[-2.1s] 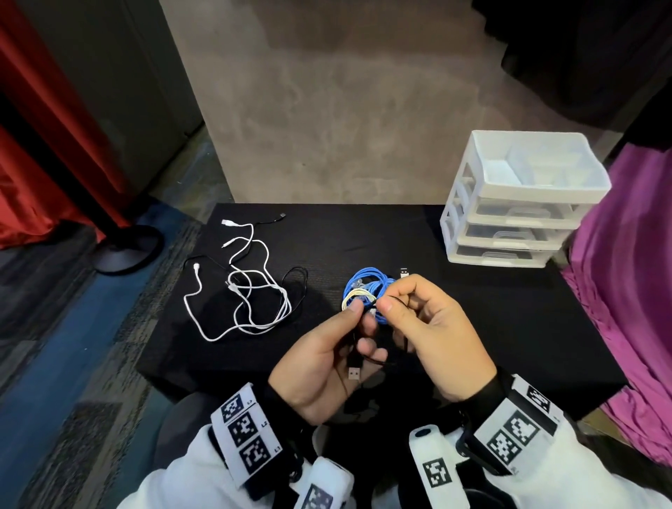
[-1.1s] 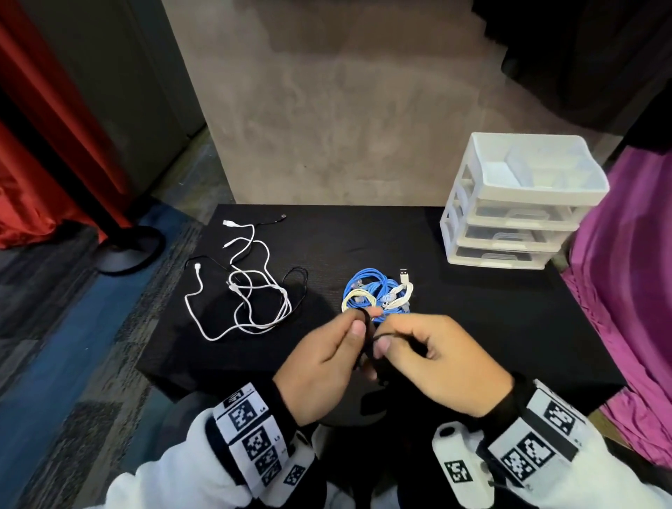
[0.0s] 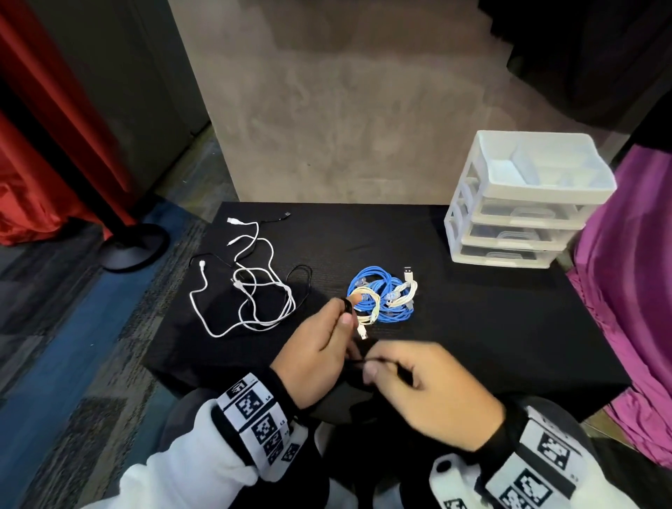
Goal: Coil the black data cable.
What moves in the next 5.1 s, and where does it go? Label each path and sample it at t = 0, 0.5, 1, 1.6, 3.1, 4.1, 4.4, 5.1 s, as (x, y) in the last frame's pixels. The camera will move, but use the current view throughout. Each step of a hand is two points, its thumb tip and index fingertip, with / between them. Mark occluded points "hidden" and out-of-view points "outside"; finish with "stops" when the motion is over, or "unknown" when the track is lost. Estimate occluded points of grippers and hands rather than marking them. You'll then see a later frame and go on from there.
black data cable: (351, 341) (374, 346) (374, 341) (383, 327) (392, 321) (394, 324) (395, 320) (364, 297)
left hand: (350, 313)/(360, 329) (367, 326)/(372, 349) (359, 314)/(362, 336) (365, 309)/(376, 326) (379, 315)/(388, 324) (369, 310)/(381, 323) (373, 319)/(376, 326) (351, 286)/(345, 285)
right hand: (367, 366)/(371, 381) (387, 319)/(382, 318) (391, 315)/(367, 335) (381, 331)/(384, 326) (411, 318)/(404, 307) (407, 317)/(398, 319) (406, 309)/(394, 312) (380, 296)/(382, 287)

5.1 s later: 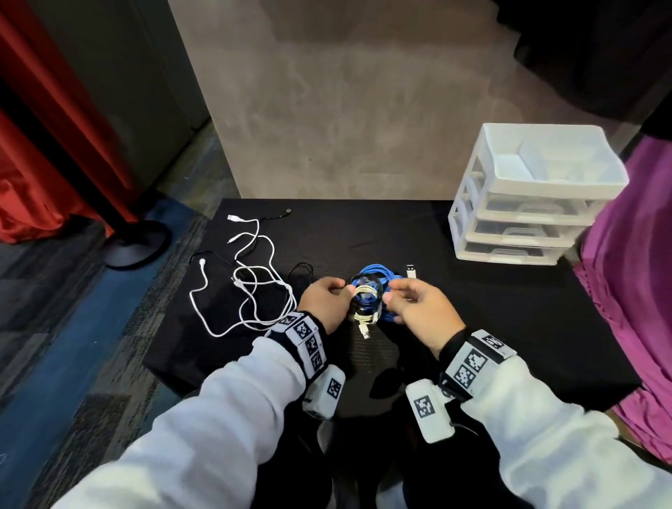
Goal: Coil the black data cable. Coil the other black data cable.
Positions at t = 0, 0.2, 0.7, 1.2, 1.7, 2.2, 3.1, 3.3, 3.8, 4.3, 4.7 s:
black data cable: (366, 297) (360, 298) (348, 307) stops
black data cable: (298, 276) (298, 276) (300, 285) (333, 275) (398, 198) (347, 288) (484, 213) (491, 222) (485, 232) (468, 255) (447, 275)
white data cable: (250, 300) (250, 300) (250, 300) (278, 300) (275, 290) (286, 284) (285, 298) (288, 295) (263, 291) stops
left hand: (353, 285)/(347, 284) (346, 295)/(342, 292) (304, 309)/(299, 302) (332, 324)/(319, 300) (287, 295)/(288, 291) (295, 264)/(302, 274) (288, 282)/(291, 285) (298, 275)/(307, 275) (364, 274)/(372, 283) (318, 259)/(345, 308) (401, 286)/(413, 269)
right hand: (383, 295)/(385, 286) (389, 308)/(387, 302) (376, 333)/(369, 339) (347, 277)/(338, 279) (511, 120)/(505, 128) (378, 251)/(382, 246) (540, 171)/(522, 211) (528, 182)/(521, 225) (519, 197)/(507, 239) (496, 216)/(477, 256) (488, 228)/(459, 263)

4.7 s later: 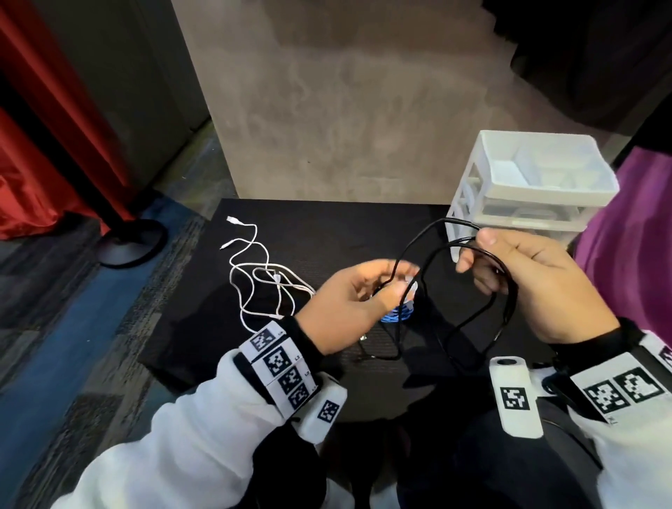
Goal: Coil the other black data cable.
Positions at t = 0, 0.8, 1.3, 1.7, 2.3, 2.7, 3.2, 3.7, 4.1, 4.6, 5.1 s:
black data cable: (446, 273) (363, 270) (388, 294) (400, 303) (381, 279) (382, 283) (344, 272) (358, 296) (359, 276) (359, 294) (348, 271)
left hand: (400, 286)/(412, 270) (356, 228)/(369, 240) (380, 277)/(400, 286) (408, 307)/(422, 305) (379, 287)/(372, 298) (373, 261)/(390, 295) (323, 227)/(340, 248) (359, 267)/(353, 291) (354, 251)/(360, 267) (358, 270)/(353, 288) (333, 234)/(348, 253)
right hand: (486, 230)/(457, 264) (393, 298)/(394, 318) (417, 268)/(417, 278) (412, 274)/(416, 283) (391, 275)/(394, 282) (396, 266)/(393, 270) (389, 279)/(389, 299) (382, 310)/(383, 324) (399, 275)/(398, 305) (381, 321)/(385, 343) (380, 302)/(367, 322)

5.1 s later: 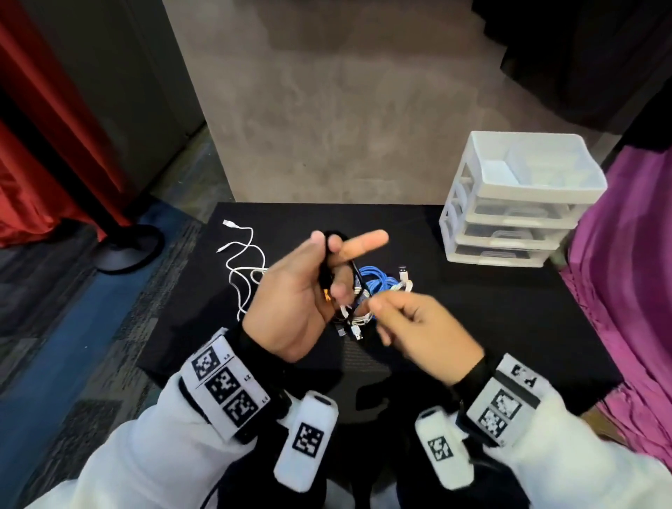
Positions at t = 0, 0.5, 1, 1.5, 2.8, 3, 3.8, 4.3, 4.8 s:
black data cable: (341, 271) (390, 301) (321, 262) (381, 312) (368, 334) (372, 340) (396, 342) (381, 319) (385, 302)
left hand: (325, 234)/(339, 253) (375, 283)/(372, 312) (297, 221)/(314, 239) (372, 298)/(393, 334) (367, 289)/(373, 317) (377, 286)/(384, 341) (392, 324)/(397, 310) (381, 302)/(383, 306) (364, 271)/(374, 299)
right hand: (374, 301)/(361, 320) (377, 314)/(394, 314) (372, 340)/(365, 363) (402, 296)/(405, 304) (374, 337)/(380, 349) (379, 321)/(387, 335) (393, 298)/(386, 305) (396, 322)/(399, 263) (386, 311)/(377, 294)

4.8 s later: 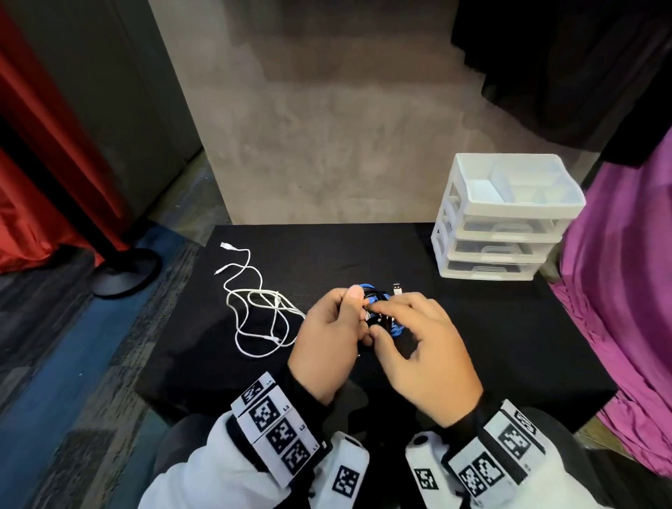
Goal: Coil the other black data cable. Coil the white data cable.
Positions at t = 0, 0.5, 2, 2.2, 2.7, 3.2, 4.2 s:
black data cable: (378, 319) (369, 333) (380, 249) (385, 253) (377, 277) (387, 326) (386, 338)
white data cable: (267, 313) (267, 313) (267, 313) (267, 313) (267, 313) (267, 313) (260, 294)
left hand: (357, 290)/(367, 316) (387, 320)/(378, 328) (379, 221)/(385, 238) (378, 228)/(385, 245) (371, 240)/(377, 257) (375, 326)/(372, 315) (300, 298)/(290, 316)
right hand: (379, 327)/(370, 312) (403, 307)/(394, 301) (386, 248)/(387, 210) (389, 228)/(389, 218) (392, 267)/(403, 262) (400, 319)/(407, 312) (397, 307)/(396, 302)

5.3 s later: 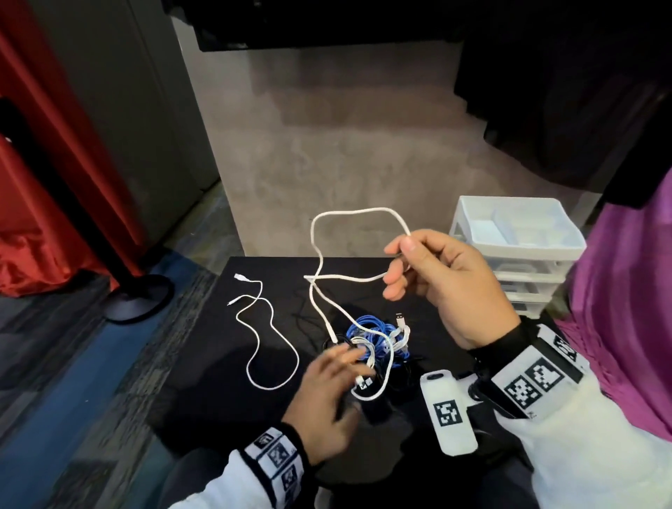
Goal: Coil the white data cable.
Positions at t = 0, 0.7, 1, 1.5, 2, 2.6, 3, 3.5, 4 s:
white data cable: (346, 281) (441, 392) (460, 386) (422, 338) (403, 422) (411, 389) (398, 390) (385, 395) (393, 384)
left hand: (354, 405)/(371, 383) (369, 308)/(377, 329) (368, 326)/(382, 337) (357, 325)/(357, 335) (358, 324)/(361, 350) (380, 358)/(403, 358) (379, 347)/(379, 362) (361, 353)/(361, 358) (369, 333)/(378, 360)
right hand: (407, 244)/(390, 255) (400, 342)/(397, 331) (417, 294)/(406, 310) (417, 320)/(412, 339) (379, 376)/(387, 395) (395, 329)/(398, 339) (388, 330)/(390, 337) (374, 349)/(376, 352) (384, 335)/(382, 338)

